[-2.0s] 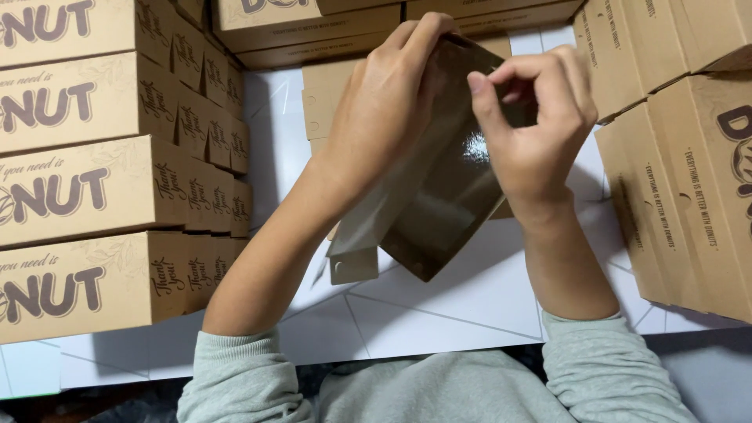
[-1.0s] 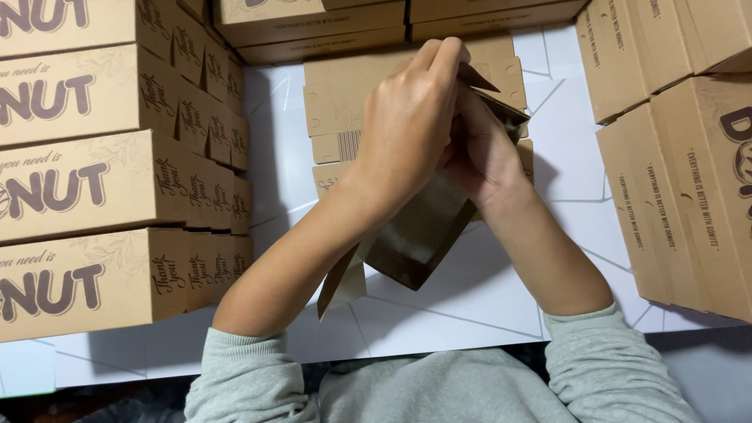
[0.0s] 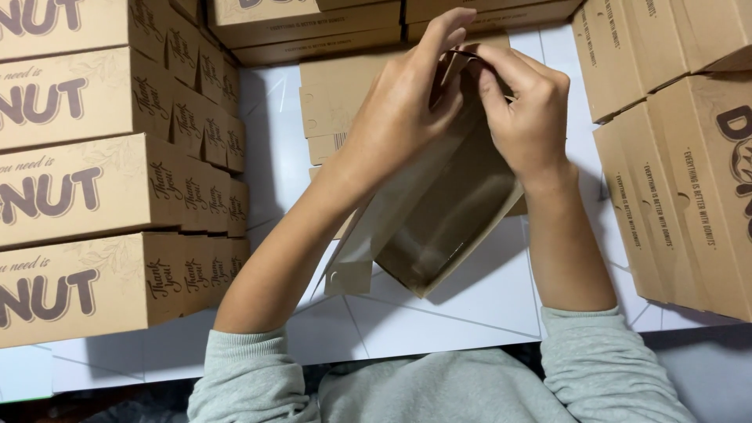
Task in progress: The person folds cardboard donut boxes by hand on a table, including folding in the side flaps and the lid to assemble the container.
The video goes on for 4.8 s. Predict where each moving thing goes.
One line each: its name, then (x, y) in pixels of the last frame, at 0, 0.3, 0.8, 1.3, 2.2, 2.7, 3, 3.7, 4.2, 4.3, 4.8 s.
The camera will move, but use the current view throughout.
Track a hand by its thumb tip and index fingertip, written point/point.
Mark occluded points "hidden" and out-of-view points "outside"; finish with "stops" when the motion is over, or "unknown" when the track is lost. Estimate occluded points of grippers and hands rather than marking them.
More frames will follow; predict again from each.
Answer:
folded cardboard donut box: (441, 182) (442, 158) (433, 106) (480, 132) (487, 122) (490, 120) (491, 117) (491, 112) (472, 99) (450, 99) (414, 108)
left hand: (456, 82)/(470, 19) (460, 110)/(464, 23) (327, 53)/(331, 46) (414, 124)/(416, 115) (410, 97)/(412, 90) (411, 97)/(413, 89) (417, 106)/(420, 91) (422, 108)/(423, 94) (388, 96)/(370, 42) (361, 90)/(353, 46) (302, 84)/(303, 66)
right hand: (487, 67)/(473, 53) (533, 80)/(492, 14) (560, 39)/outside (455, 114)/(433, 123) (427, 97)/(439, 100) (434, 93)/(438, 91) (436, 94)/(439, 93) (438, 97)/(443, 93) (426, 115)/(407, 86) (418, 123)/(388, 90) (510, 95)/(532, 30)

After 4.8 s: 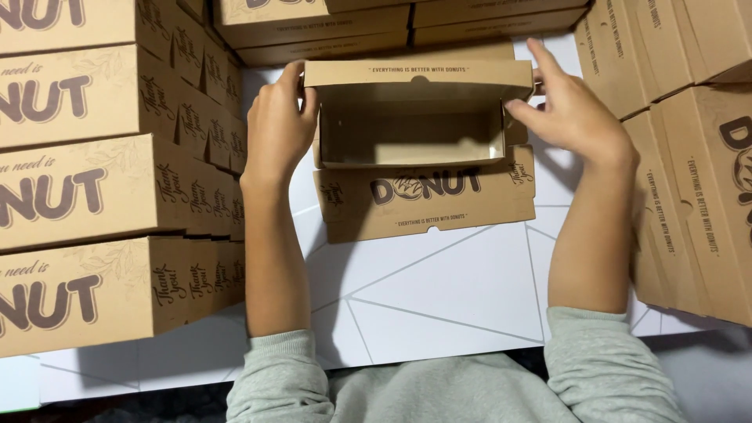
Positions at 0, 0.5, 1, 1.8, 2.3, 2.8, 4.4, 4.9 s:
folded cardboard donut box: (416, 115) (419, 107) (421, 105) (419, 110) (420, 113) (417, 110) outside outside
left hand: (304, 89)/(306, 71) (312, 88)/(310, 73) (306, 94)/(319, 82) (363, 104)/(344, 76) (413, 115)/(402, 75) (362, 113)/(339, 77) (359, 123)/(373, 111) (368, 134)/(377, 125)
right hand: (511, 104)/(533, 41) (532, 76)/(515, 67) (544, 84)/(518, 65) (476, 104)/(481, 74) (414, 115)/(414, 75) (465, 112)/(485, 68) outside unknown

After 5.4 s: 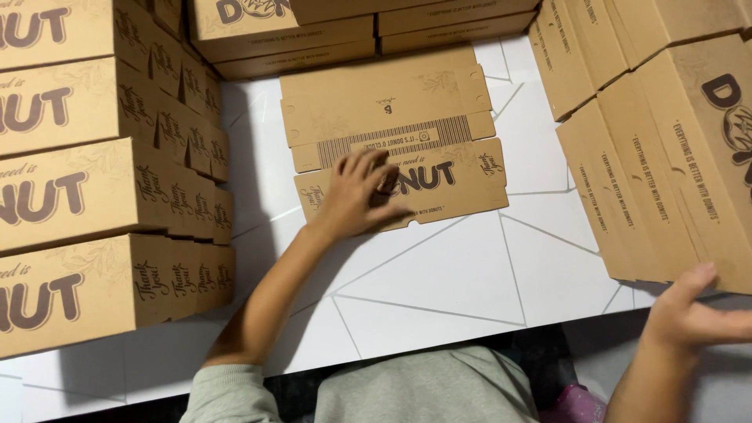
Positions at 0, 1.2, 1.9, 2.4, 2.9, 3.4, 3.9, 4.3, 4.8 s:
flat cardboard donut box blank: (394, 139) (377, 138) (377, 138) (379, 136) (375, 123) (401, 140) (377, 140) (367, 140) (367, 136)
left hand: (407, 211)/(395, 165) (382, 222)/(383, 198) (387, 224)/(383, 201) (381, 220)/(380, 202) (290, 157)/(296, 143) (253, 57)/(239, 97) (323, 125)/(308, 104) (370, 220)/(372, 209) (330, 204)/(319, 195)
right hand: (716, 272)/outside (413, 223)/(410, 206) (417, 216)/(416, 208) (418, 214)/(422, 204) (493, 137)/(495, 135) (564, 33)/(587, 15) (462, 63)/(474, 37) (415, 216)/(406, 202) (436, 185)/(447, 177)

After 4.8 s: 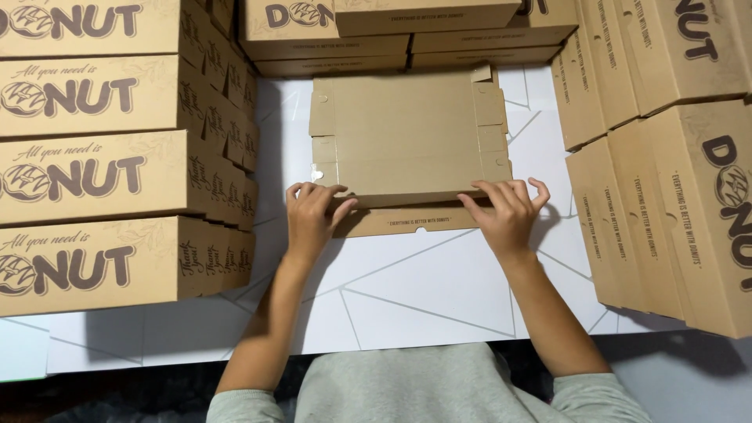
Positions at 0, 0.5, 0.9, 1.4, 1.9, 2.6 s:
flat cardboard donut box blank: (409, 139) (403, 146) (395, 154) stops
left hand: (354, 201)/(345, 190) (404, 230)/(400, 195) (386, 222)/(386, 190) (392, 226)/(396, 195) stops
right hand: (462, 193)/(475, 187) (410, 223)/(403, 197) (433, 207)/(437, 178) (408, 213)/(402, 184) (406, 217)/(394, 192) (396, 216)/(395, 186)

